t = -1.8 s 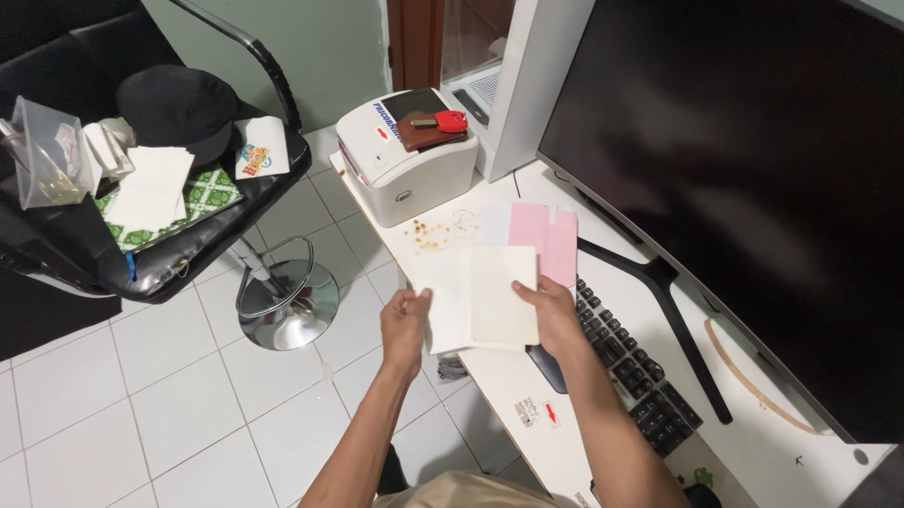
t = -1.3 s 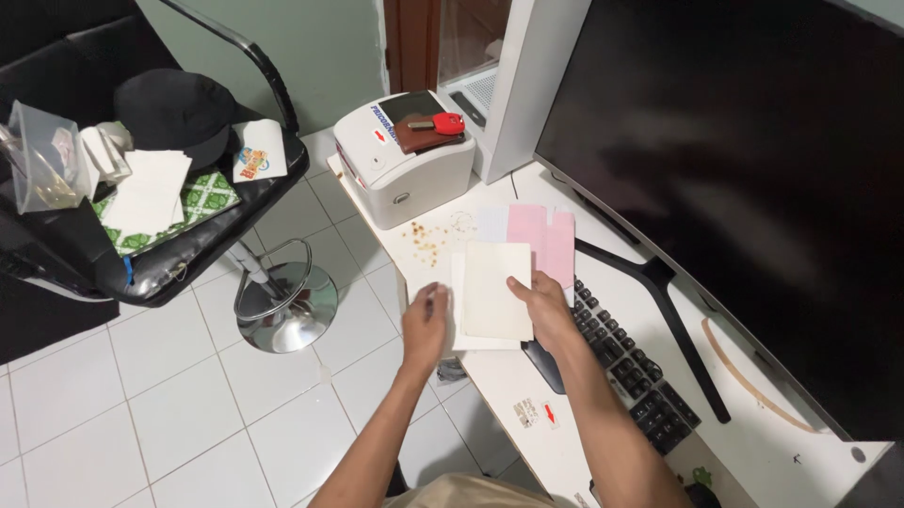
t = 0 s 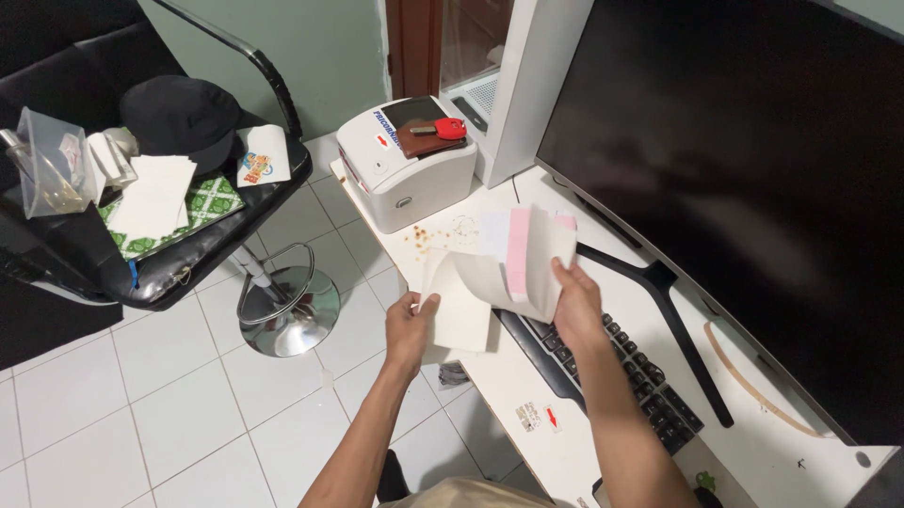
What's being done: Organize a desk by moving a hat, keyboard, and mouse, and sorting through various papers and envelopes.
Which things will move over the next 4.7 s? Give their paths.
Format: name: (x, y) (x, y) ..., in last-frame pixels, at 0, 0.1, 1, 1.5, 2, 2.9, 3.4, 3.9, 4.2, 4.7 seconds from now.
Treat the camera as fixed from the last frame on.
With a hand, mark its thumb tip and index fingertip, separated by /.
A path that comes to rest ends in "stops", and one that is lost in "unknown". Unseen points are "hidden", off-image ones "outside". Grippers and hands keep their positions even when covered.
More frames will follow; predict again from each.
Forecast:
stack of cream folded paper: (487, 286) (482, 282) (465, 307) (447, 324) (460, 314) (488, 324) (488, 322) (438, 307) (439, 294) (450, 288)
pink perforated receipt papers: (520, 247) (520, 247) (520, 247) (520, 247) (520, 247) (520, 247) (520, 247) (520, 247) (520, 247) (548, 247)
left hand: (432, 299)/(435, 304) (422, 295)/(422, 299) (447, 303)/(450, 294) (435, 334)/(427, 340) (434, 327)/(442, 320) (465, 334)/(466, 323) (467, 335)/(468, 326) (421, 323)/(416, 315) (422, 304)/(410, 304) (445, 306)/(415, 295)
right hand: (553, 260)/(549, 259) (561, 239)/(577, 246) (487, 292)/(502, 282) (474, 320)/(481, 314) (467, 333)/(478, 309) (497, 337)/(499, 322) (497, 336)/(498, 321) (491, 331)/(490, 319) (519, 310)/(518, 303) (551, 278)/(578, 279)

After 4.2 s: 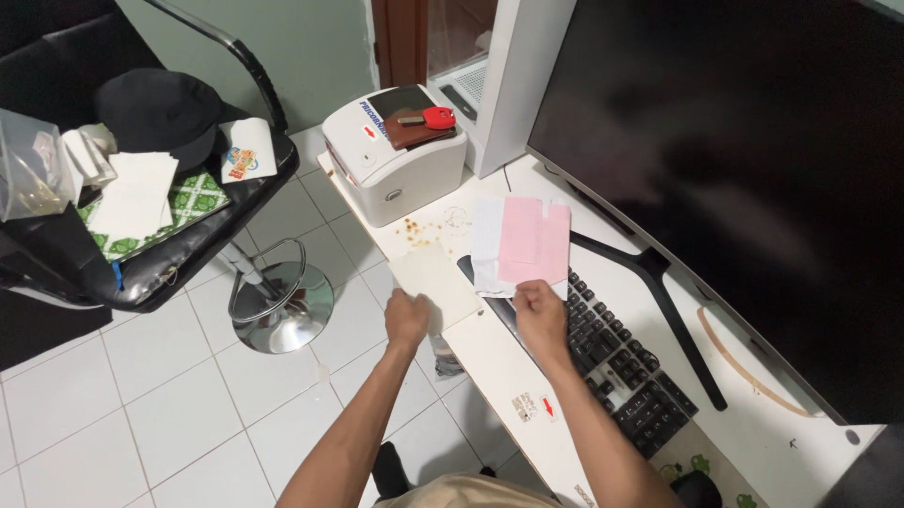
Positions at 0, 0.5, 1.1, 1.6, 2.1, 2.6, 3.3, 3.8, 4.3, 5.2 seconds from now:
pink perforated receipt papers: (534, 241) (539, 240) (544, 237) (505, 269) (503, 275) (516, 263) (498, 256) (481, 257) (501, 262) (404, 231)
white paper sheet with torn edge: hidden hidden (545, 299) (513, 334) (494, 223) (512, 244) (538, 272) (530, 271) (572, 287) (590, 279)
left hand: (418, 297)/(407, 297) (441, 298)/(411, 288) (487, 262)/(480, 257) (535, 279)/(498, 261) (486, 277)/(484, 275) (535, 314)/(500, 273) (501, 310)/(472, 272) (476, 278)/(486, 276) (485, 281)/(491, 276) (418, 258)/(403, 248)
right hand: (517, 299)/(516, 292) (548, 265)/(575, 265) (569, 265)/(572, 261) (526, 293)/(524, 293) (545, 286)/(546, 296) (523, 291)/(530, 309) (564, 289)/(556, 287) (539, 301)/(536, 292) (601, 281)/(545, 259) (558, 290)/(561, 291)

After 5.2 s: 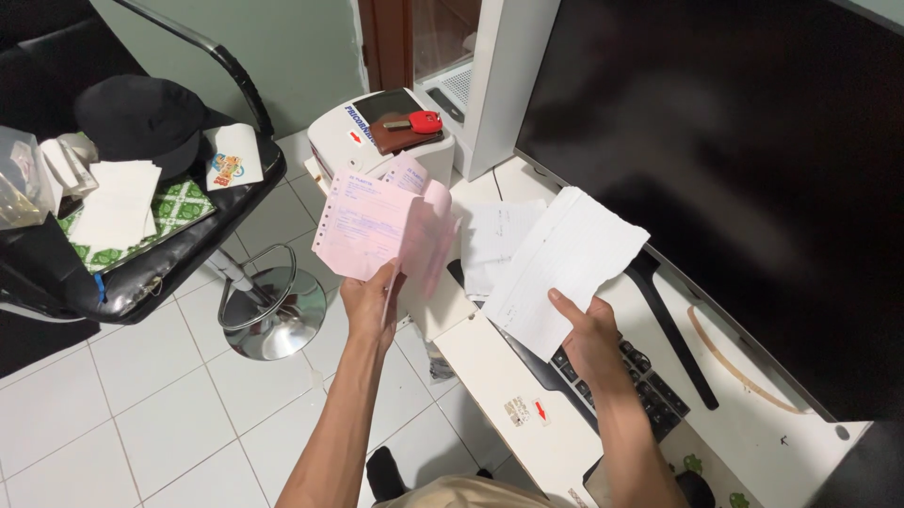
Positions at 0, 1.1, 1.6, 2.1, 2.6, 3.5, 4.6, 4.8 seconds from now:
pink perforated receipt papers: (384, 229) (467, 267) (502, 262) (541, 323) (522, 339) (502, 277) (482, 252) (480, 252)
white paper sheet with torn edge: (566, 271) (562, 289) stops
left hand: (400, 256)/(386, 246) (453, 276)/(436, 244) (462, 250)/(461, 242) (498, 298)/(505, 288) (474, 333)/(483, 322) (462, 272)/(469, 263) (457, 253)/(432, 212) (452, 275)/(438, 230)
right hand: (536, 284)/(541, 284) (495, 248)/(509, 260) (521, 254)/(527, 259) (569, 328)/(582, 357) (532, 365)/(539, 373) (501, 303)/(514, 298) (489, 277)/(518, 249) (488, 301)/(520, 268)

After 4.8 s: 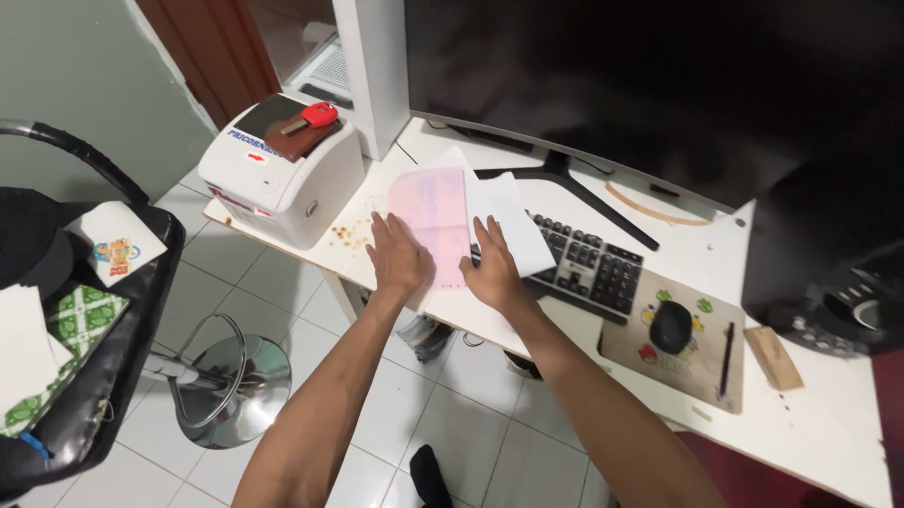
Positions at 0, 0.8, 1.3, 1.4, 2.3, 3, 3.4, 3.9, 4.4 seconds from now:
pink perforated receipt papers: (431, 226) (389, 261) stops
small folded white paper slip: hidden hidden hidden hidden (562, 451) (562, 451) (562, 451) (548, 456) (549, 469)
left hand: (422, 252)/(389, 218) (538, 438)/(514, 384) (570, 507)/(548, 446) outside/(551, 456) (558, 474)/(559, 460) (546, 444)/(548, 436) (540, 448)/(538, 434) (539, 444)/(531, 435) (538, 448)/(536, 449)
right hand: (465, 258)/(479, 220) (611, 486)/(633, 431) outside outside (609, 487)/(609, 478) (564, 453)/(576, 444) (547, 462)/(557, 452) (544, 459)/(553, 451) (549, 461)/(547, 464)

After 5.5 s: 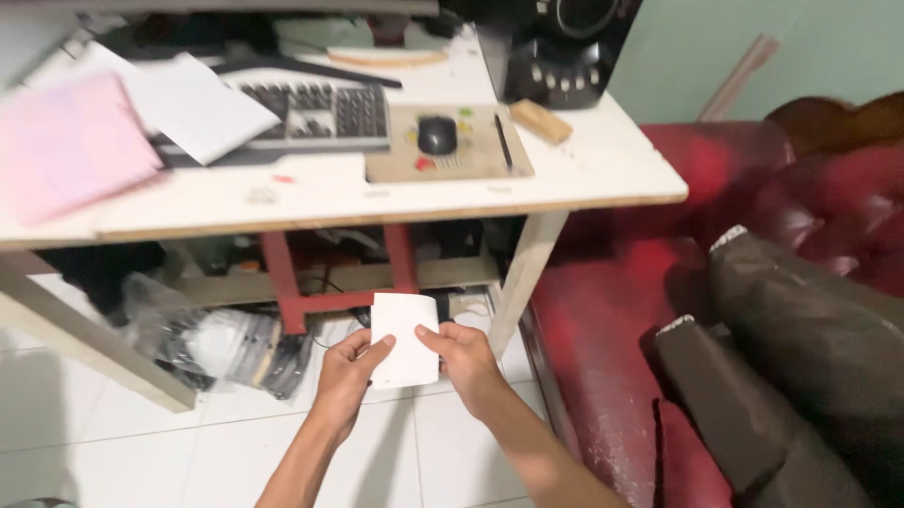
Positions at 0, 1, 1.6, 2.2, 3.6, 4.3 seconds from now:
pink perforated receipt papers: (73, 145) (73, 145) (73, 145) (73, 145) (73, 145) (61, 125)
small folded white paper slip: (405, 339) outside outside outside outside outside
left hand: (392, 338)/(397, 340) (2, 120)/(19, 129) (90, 87)/(102, 91) outside outside outside/(10, 123)
right hand: (415, 328)/(430, 351) (56, 28)/(47, 46) outside/(101, 6) outside outside (38, 32)/(38, 33)

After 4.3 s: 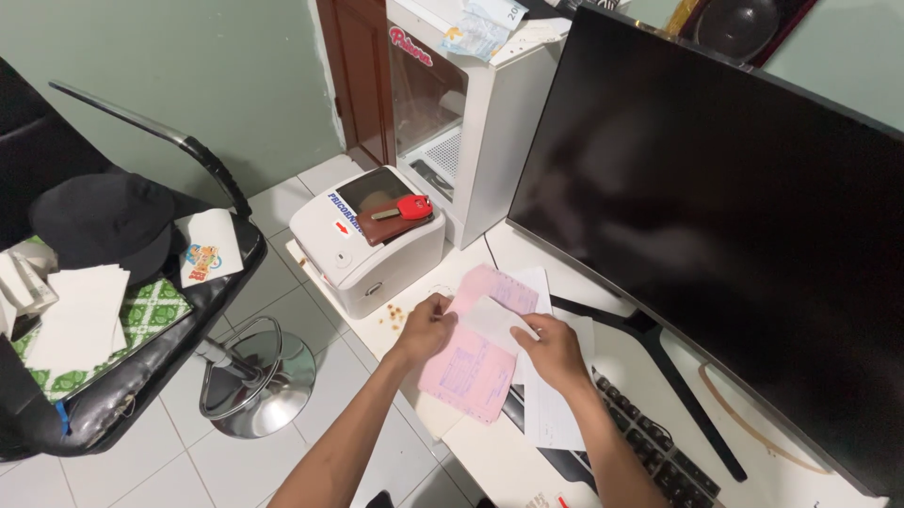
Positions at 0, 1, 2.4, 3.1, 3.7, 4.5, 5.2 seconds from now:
stack of cream folded paper: (432, 411) (432, 411) (432, 411) (432, 411) (417, 372) (421, 358) (421, 381)
pink perforated receipt papers: (476, 349) (495, 335) (483, 323) (530, 305) (563, 298) (562, 303) (469, 326)
left hand: (454, 317)/(454, 315) (469, 328)/(467, 300) (491, 318)/(480, 313) (411, 349)/(378, 348) (394, 352)/(380, 357) (393, 344)/(386, 336) (458, 325)/(455, 321)
right hand: (515, 333)/(514, 327) (545, 296)/(543, 287) (510, 310)/(504, 295) (547, 307)/(550, 310) (583, 302)/(599, 318) (587, 323)/(582, 312) (493, 325)/(484, 310)

